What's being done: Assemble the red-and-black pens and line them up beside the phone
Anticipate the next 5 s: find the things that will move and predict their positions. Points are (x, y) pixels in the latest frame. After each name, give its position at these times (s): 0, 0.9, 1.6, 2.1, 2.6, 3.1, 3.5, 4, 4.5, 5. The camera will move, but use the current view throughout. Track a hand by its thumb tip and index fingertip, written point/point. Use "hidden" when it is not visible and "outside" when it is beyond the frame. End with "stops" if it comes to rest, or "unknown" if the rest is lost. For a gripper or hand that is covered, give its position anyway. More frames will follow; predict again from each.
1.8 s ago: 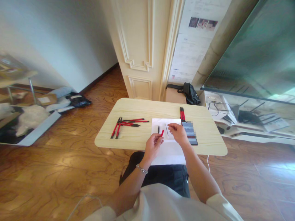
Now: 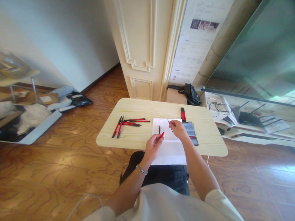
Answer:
black pen tip section: (159, 130) (159, 130) (159, 130) (159, 130) (159, 130) (159, 130) (159, 130) (166, 119) (165, 122) (165, 128)
thin pen ink refill: (170, 125) (167, 129) (162, 129) (164, 129) (165, 129) (165, 130) (163, 129) (161, 129) hidden hidden
right hand: (170, 124)/(168, 124) (166, 132)/(165, 134) (165, 129)/(165, 130) (170, 121)/(167, 120) (170, 120)/(168, 120) (167, 124)/(165, 124) (162, 127)/(162, 129) (168, 117)/(166, 118) (167, 119)/(166, 120) (166, 127)/(164, 128)

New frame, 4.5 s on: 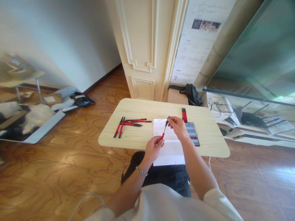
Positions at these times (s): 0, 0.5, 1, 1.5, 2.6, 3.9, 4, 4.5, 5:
red-and-black pen: (162, 138) (164, 138) (166, 141) (166, 141) (166, 142) (160, 134) (159, 133) (177, 132) (179, 132)
black pen tip section: (167, 122) (167, 128) hidden hidden hidden hidden hidden hidden hidden
left hand: (164, 140)/(164, 139) (165, 140)/(167, 140) (165, 142)/(168, 143) (167, 144)/(167, 143) (169, 143)/(167, 143) (164, 135)/(163, 134) (164, 135)/(164, 133) (162, 138)/(161, 134) (158, 136)/(157, 133)
right hand: (169, 119)/(168, 120) (168, 127)/(166, 129) (170, 129)/(168, 131) (169, 130)/(167, 129) (169, 130)/(168, 131) (172, 133)/(169, 135) (171, 134)/(169, 136) (189, 122)/(183, 124) (189, 121)/(184, 125)

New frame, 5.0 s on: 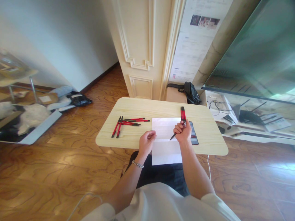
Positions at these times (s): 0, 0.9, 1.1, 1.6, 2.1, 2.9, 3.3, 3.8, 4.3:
red-and-black pen: (177, 131) (173, 124) (168, 119) (164, 120) (162, 120) (172, 122) (174, 126) (170, 128) (171, 133)
left hand: (157, 135)/(156, 132) (155, 129)/(156, 124) (156, 130)/(156, 123) (155, 130)/(156, 123) (155, 130)/(156, 123) (155, 130)/(156, 124) (152, 130)/(153, 128) (169, 136)/(169, 132) (171, 129)/(171, 133)
right hand: (187, 119)/(182, 124) (184, 115)/(175, 119) (178, 113)/(168, 117) (159, 119)/(158, 120) (158, 120)/(157, 121) (179, 114)/(173, 118) (184, 118)/(177, 124) (183, 120)/(179, 121) (173, 138)/(171, 136)

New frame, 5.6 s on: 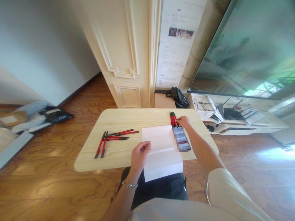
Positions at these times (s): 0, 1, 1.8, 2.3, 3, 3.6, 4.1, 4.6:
red-and-black pen: (104, 145) (104, 145) (100, 144) (100, 145) (143, 147) (158, 145) stops
left hand: (151, 145)/(150, 143) (149, 146)/(149, 144) (106, 148)/(104, 148) (103, 146)/(100, 147) (144, 147)/(146, 150) (152, 151)/(153, 149) stops
right hand: (176, 121)/(177, 121) (176, 120)/(177, 122) (155, 144)/(155, 144) (155, 146)/(155, 146) (151, 146)/(150, 144) (157, 141)/(159, 139) (156, 142)/(159, 144) (158, 140)/(160, 141)

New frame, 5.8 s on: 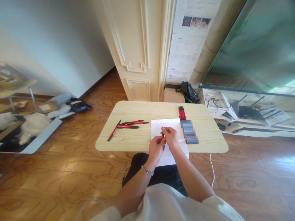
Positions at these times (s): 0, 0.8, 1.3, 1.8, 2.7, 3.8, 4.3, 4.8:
red-and-black pen: (163, 139) (163, 143) (163, 144) (163, 144) (163, 145) (157, 148) (159, 152) (160, 150)
left hand: (166, 138)/(165, 141) (164, 138)/(166, 142) (165, 139)/(167, 140) (164, 139)/(166, 140) (165, 139)/(165, 137) (159, 140)/(160, 139) (161, 142)/(162, 142) (162, 141)/(163, 141)
right hand: (163, 128)/(162, 131) (164, 129)/(160, 131) (164, 130)/(163, 130) (164, 129)/(161, 131) (163, 130)/(162, 131) (160, 129)/(160, 133) (163, 129)/(165, 133) (162, 136)/(161, 138)

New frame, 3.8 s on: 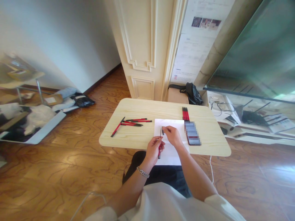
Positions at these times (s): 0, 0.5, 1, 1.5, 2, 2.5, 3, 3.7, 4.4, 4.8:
red-and-black pen: (160, 147) (162, 151) (162, 149) (163, 150) (164, 148) (167, 145) (168, 147) (168, 142) (175, 133) (175, 133)
thin pen ink refill: hidden hidden (164, 134) (169, 131) stops
left hand: (162, 139)/(163, 138) (164, 141)/(165, 141) (165, 140)/(166, 140) (165, 143)/(166, 140) (165, 139)/(165, 137) (168, 138)/(166, 134) (170, 139)/(168, 136) (169, 137)/(167, 134) (163, 140)/(164, 138) (161, 142)/(163, 141)
right hand: (164, 128)/(163, 132) (166, 129)/(167, 133) (165, 135)/(164, 138) (169, 129)/(170, 133) (168, 130)/(168, 134) (169, 136)/(168, 141) (173, 131)/(172, 131) (170, 141)/(169, 140) (175, 132)/(175, 133) (175, 132)/(176, 133)

